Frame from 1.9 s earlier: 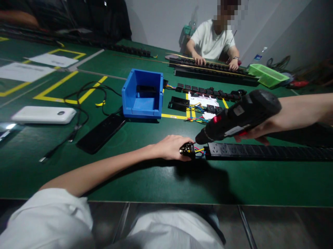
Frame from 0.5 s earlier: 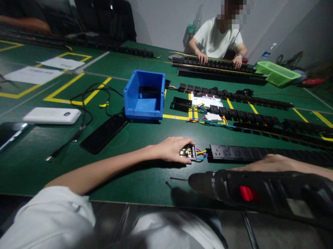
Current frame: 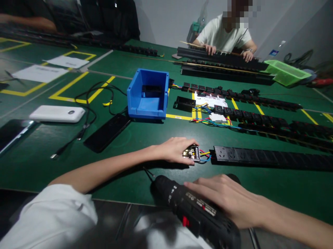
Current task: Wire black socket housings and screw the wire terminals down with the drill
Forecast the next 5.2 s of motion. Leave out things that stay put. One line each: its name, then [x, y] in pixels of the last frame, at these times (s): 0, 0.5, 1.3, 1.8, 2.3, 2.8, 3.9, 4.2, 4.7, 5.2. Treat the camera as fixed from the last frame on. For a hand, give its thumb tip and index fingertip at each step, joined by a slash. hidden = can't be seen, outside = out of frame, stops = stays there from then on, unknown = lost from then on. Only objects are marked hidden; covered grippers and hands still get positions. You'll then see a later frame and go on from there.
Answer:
black cordless drill: [200, 211] [173, 194] [166, 189] [159, 184] [150, 179] [148, 177] [159, 172] stops
left hand: [195, 164]/[199, 146] [195, 164]/[199, 146] [195, 163]/[199, 146] [194, 164]/[190, 147] [187, 158]/[185, 148] [186, 158]/[185, 148] [189, 161]/[187, 149] stops
right hand: [204, 213]/[185, 185] [185, 191]/[169, 174] [190, 196]/[173, 186] [179, 192]/[166, 178] [168, 184]/[159, 175] [166, 181]/[158, 173] [200, 150]/[198, 149] stops

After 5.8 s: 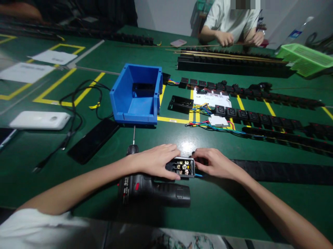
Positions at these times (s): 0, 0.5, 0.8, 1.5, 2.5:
right hand: [196, 163]/[193, 163] [196, 162]/[193, 162] [195, 161]/[194, 162] [197, 164]/[192, 162] [184, 191]/[178, 181]

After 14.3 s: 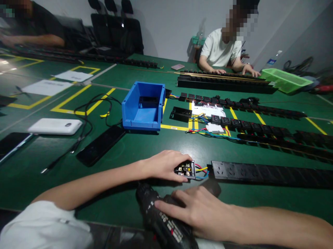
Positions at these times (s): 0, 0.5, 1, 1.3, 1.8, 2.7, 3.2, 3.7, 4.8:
black cordless drill: [171, 225] [166, 209] stops
long black power strip with wired terminal housing: [263, 174] [263, 174] [263, 174] [266, 170] [262, 154] [257, 139] [254, 138] [254, 139] [258, 139]
row of black square sockets with wired terminal housing: [255, 128] [255, 128] [255, 128] [255, 128] [255, 128] [255, 128] [255, 128] [255, 123] [258, 119]
left hand: [188, 181]/[193, 161] [187, 181]/[192, 162] [187, 182]/[191, 163] [188, 176]/[191, 159] [188, 152]/[192, 139] [188, 136]/[192, 126] [194, 118]/[197, 107] [194, 117]/[192, 111] [204, 99]/[204, 90]
right hand: [181, 219]/[158, 203] [192, 211]/[177, 191] [294, 163]/[289, 159] [299, 160]/[288, 159] [284, 146]/[279, 148] [273, 132]/[273, 134] [273, 132]/[271, 134] [274, 133]/[271, 134] [276, 134]/[273, 135]

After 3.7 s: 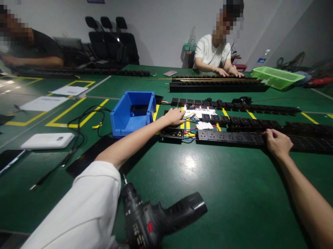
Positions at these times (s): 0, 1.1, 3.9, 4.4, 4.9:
long black power strip with wired terminal housing: [245, 139] [247, 140] [232, 139] stops
row of black square sockets with wired terminal housing: [246, 123] [247, 119] [245, 164] [238, 164] [236, 166]
left hand: [185, 121]/[183, 115] [191, 103]/[191, 95] [163, 170]/[168, 154] [161, 169]/[165, 155] [171, 173]/[174, 158]

